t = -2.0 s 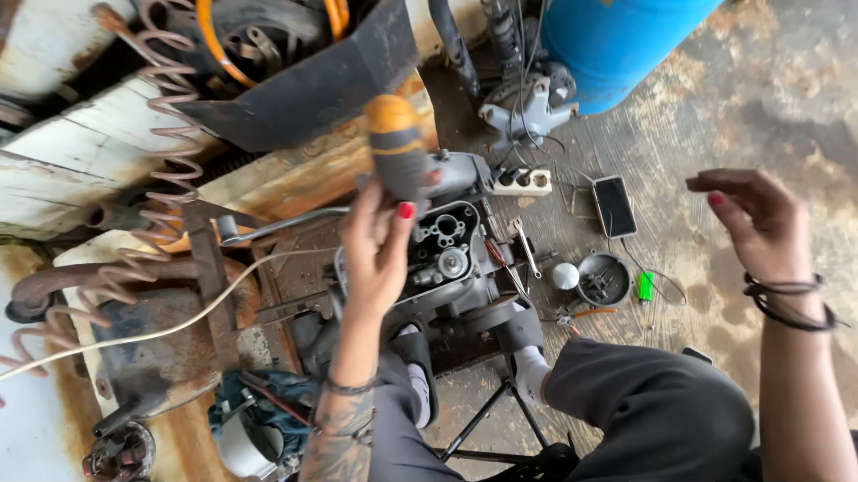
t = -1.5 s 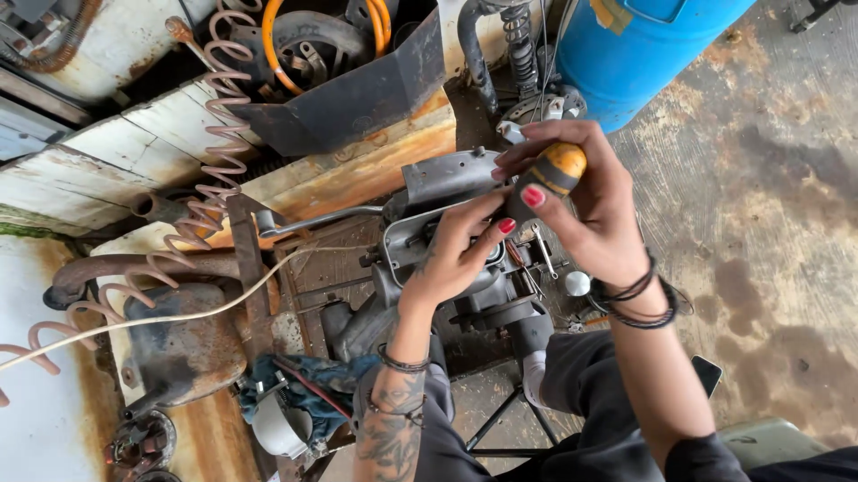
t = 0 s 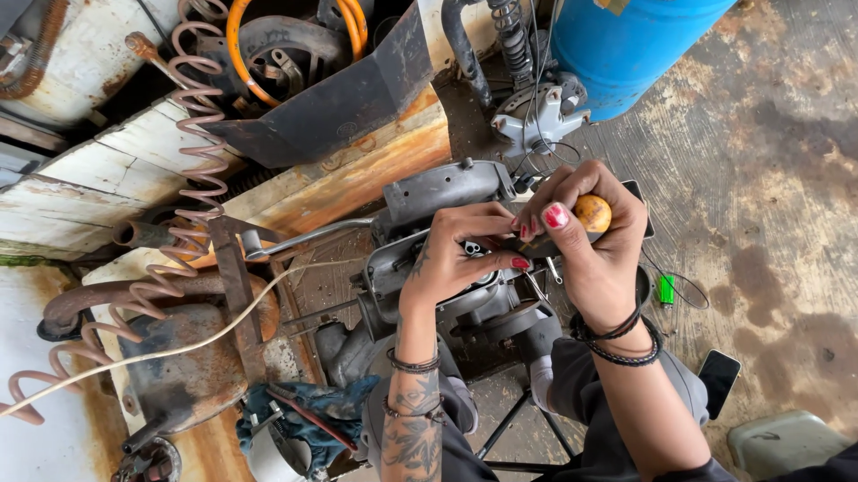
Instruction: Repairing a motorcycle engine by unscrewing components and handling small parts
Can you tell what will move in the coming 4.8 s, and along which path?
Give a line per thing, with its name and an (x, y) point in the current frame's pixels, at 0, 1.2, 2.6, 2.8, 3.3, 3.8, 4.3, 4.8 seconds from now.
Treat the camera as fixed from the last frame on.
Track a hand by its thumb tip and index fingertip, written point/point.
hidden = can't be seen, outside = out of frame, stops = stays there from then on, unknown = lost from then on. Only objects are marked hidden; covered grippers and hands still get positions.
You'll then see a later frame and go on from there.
orange and gray screwdriver: (558, 230) (555, 235) (554, 234) (555, 230) (555, 229) (560, 238) (555, 248) (549, 267)
left hand: (531, 257)/(533, 230) (532, 256)/(538, 231) (531, 255)/(540, 231) (530, 251)/(539, 224) (531, 252)/(543, 225) (538, 266)/(545, 242) (533, 265)/(544, 244) (528, 276)/(542, 253)
right hand: (548, 206)/(555, 224) (550, 203)/(557, 222) (548, 202)/(563, 221) (550, 197)/(566, 214) (549, 198)/(567, 214) (559, 221)/(573, 235) (577, 220)/(566, 242) (562, 264)/(541, 267)

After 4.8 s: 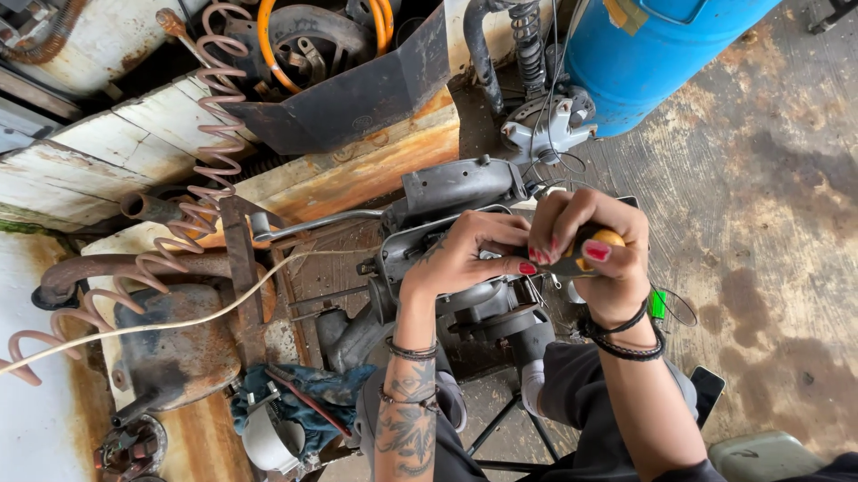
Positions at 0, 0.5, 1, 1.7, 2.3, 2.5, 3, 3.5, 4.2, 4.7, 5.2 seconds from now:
orange and gray screwdriver: (566, 257) (572, 241) (561, 226) (566, 232) (564, 222) (562, 220) (558, 226) (568, 230) (558, 231) (567, 237) (570, 239)
left hand: (543, 266)/(558, 245) (543, 263)/(556, 240) (537, 257)/(548, 226) (535, 257)/(541, 229) (537, 252)/(542, 223) (540, 264)/(543, 227) (535, 254)/(541, 224) (539, 256)/(551, 225) (547, 264)/(545, 238) (543, 262)/(552, 230) (542, 257)/(557, 233)
right hand: (581, 251)/(559, 255) (607, 207)/(606, 192) (578, 213)/(597, 192) (607, 235)/(574, 199) (594, 222)/(585, 194) (568, 224)/(585, 169) (577, 232)/(578, 189) (598, 236)/(595, 209) (560, 235)/(554, 187) (588, 235)/(571, 209) (582, 233)/(566, 187)

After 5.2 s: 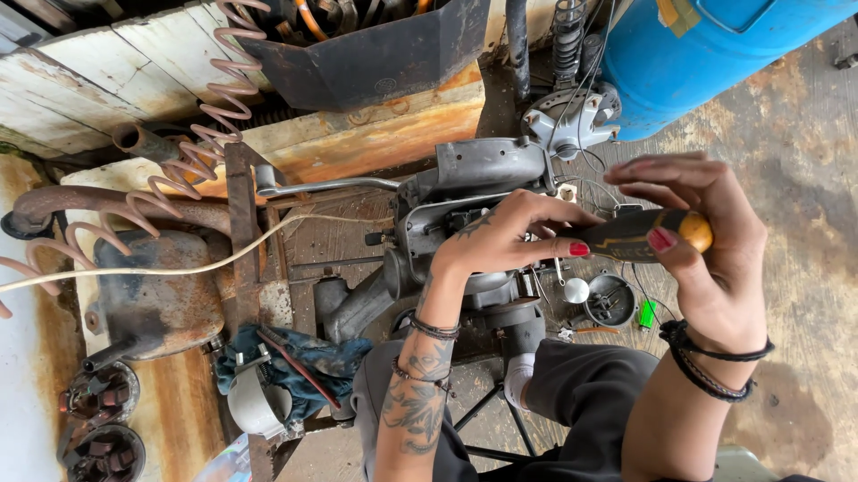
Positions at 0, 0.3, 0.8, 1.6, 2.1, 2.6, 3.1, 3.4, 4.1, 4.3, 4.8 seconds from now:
orange and gray screwdriver: (630, 234) (627, 218) (598, 246) (627, 232) (625, 239) (633, 216) (628, 233) (627, 213) (626, 223) (621, 214) (623, 214)
left hand: (586, 250)/(605, 228) (599, 257)/(600, 218) (596, 279)/(591, 235) (584, 255)/(597, 231) (581, 261)/(597, 236) (582, 234)/(595, 217) (585, 261)/(597, 234) (591, 255)/(593, 220) (586, 249)/(594, 227) (592, 253)/(591, 220) (591, 251)/(591, 216)
right hand: (667, 228)/(644, 177) (642, 226)/(699, 169) (663, 256)/(658, 248) (718, 182)/(713, 183) (656, 197)/(670, 187) (664, 215)/(667, 180) (687, 195)/(680, 163) (649, 202)/(697, 160) (656, 198)/(672, 152) (653, 208)/(710, 152) (633, 207)/(655, 152)

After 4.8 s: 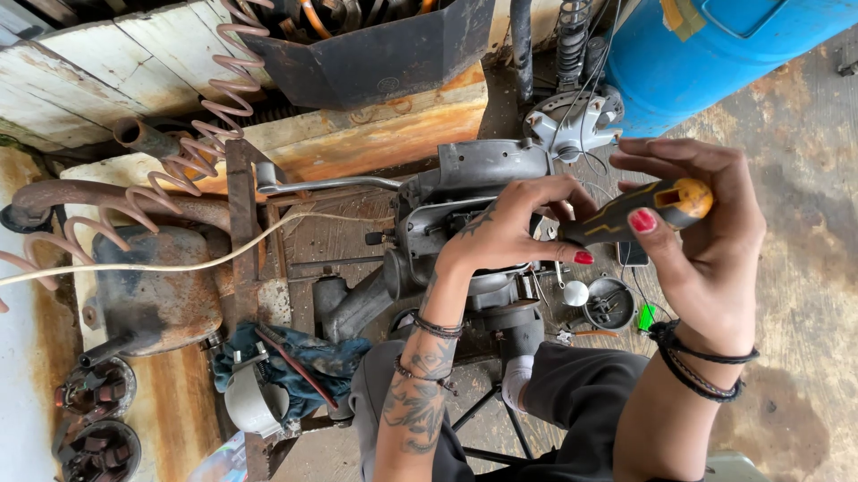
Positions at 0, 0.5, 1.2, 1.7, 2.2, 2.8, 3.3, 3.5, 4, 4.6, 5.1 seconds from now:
orange and gray screwdriver: (627, 218) (629, 219) (602, 182) (536, 135) (543, 139) (537, 158) (504, 130) (530, 125) (478, 116) (493, 122) (474, 163)
left hand: (594, 254)/(594, 219) (586, 251)/(594, 222) (583, 229)/(584, 199) (565, 199)/(559, 155) (549, 203)/(554, 169) (550, 210)/(535, 192) (511, 188)/(498, 163) (544, 170)/(540, 148) (491, 154)/(503, 137) (507, 160)/(507, 138) (489, 192)/(468, 184)
right hand: (639, 211)/(662, 156) (637, 237)/(670, 166) (536, 254)/(535, 211) (537, 252)/(536, 236) (669, 291)/(670, 288) (630, 333)/(626, 331) (686, 294)/(685, 294) (734, 230)/(722, 218) (520, 265)/(517, 240) (713, 192)/(716, 181) (615, 335)/(620, 331)

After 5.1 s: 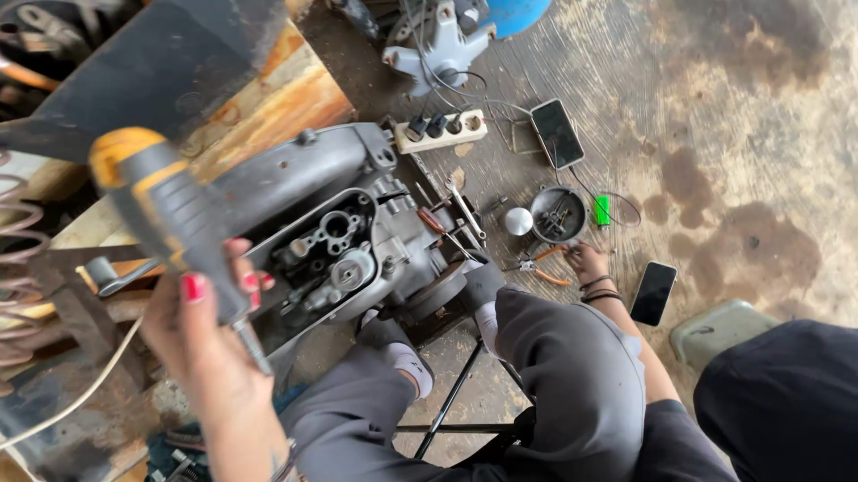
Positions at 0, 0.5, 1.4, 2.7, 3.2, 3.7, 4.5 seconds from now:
orange and gray screwdriver: (185, 234) (140, 231) (202, 187) (156, 249) (227, 279) (223, 285) (208, 276)
thin red-handled screwdriver: (440, 229) (440, 229) (440, 229) (440, 229) (440, 229) (428, 231) (509, 124)
left hand: (199, 277)/(222, 246) (184, 253)/(205, 235) (166, 275)/(229, 223) (155, 284)/outside (152, 280)/(98, 278) (140, 279)/(67, 262) (160, 430)/(147, 385)
right hand: (574, 246)/(579, 239) (562, 239)/(561, 237) (304, 297)/(281, 233) (429, 236)/(425, 213) (439, 227)/(433, 204) (436, 231)/(429, 205) (516, 108)/(526, 81)

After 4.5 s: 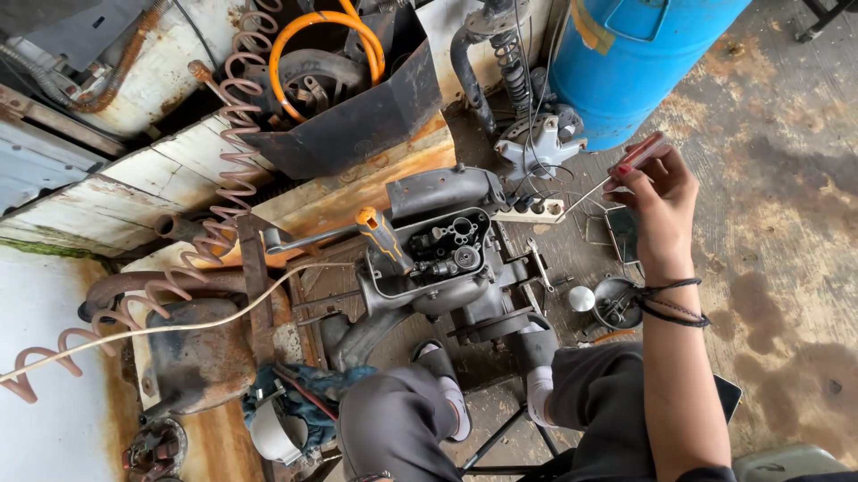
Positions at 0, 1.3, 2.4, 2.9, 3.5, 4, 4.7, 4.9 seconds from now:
thin red-handled screwdriver: (617, 173) (529, 209) (518, 237) (528, 237) (521, 280) (520, 301) (506, 309) (508, 303)
left hand: (435, 243)/(427, 226) (465, 271)/(465, 248) stops
right hand: (622, 167)/(630, 154) (523, 202)/(531, 200) (508, 233)/(530, 225) (523, 229)/(550, 222) (502, 278)/(527, 281) (506, 295)/(505, 296) (496, 311)/(486, 313) (499, 305)/(484, 316)

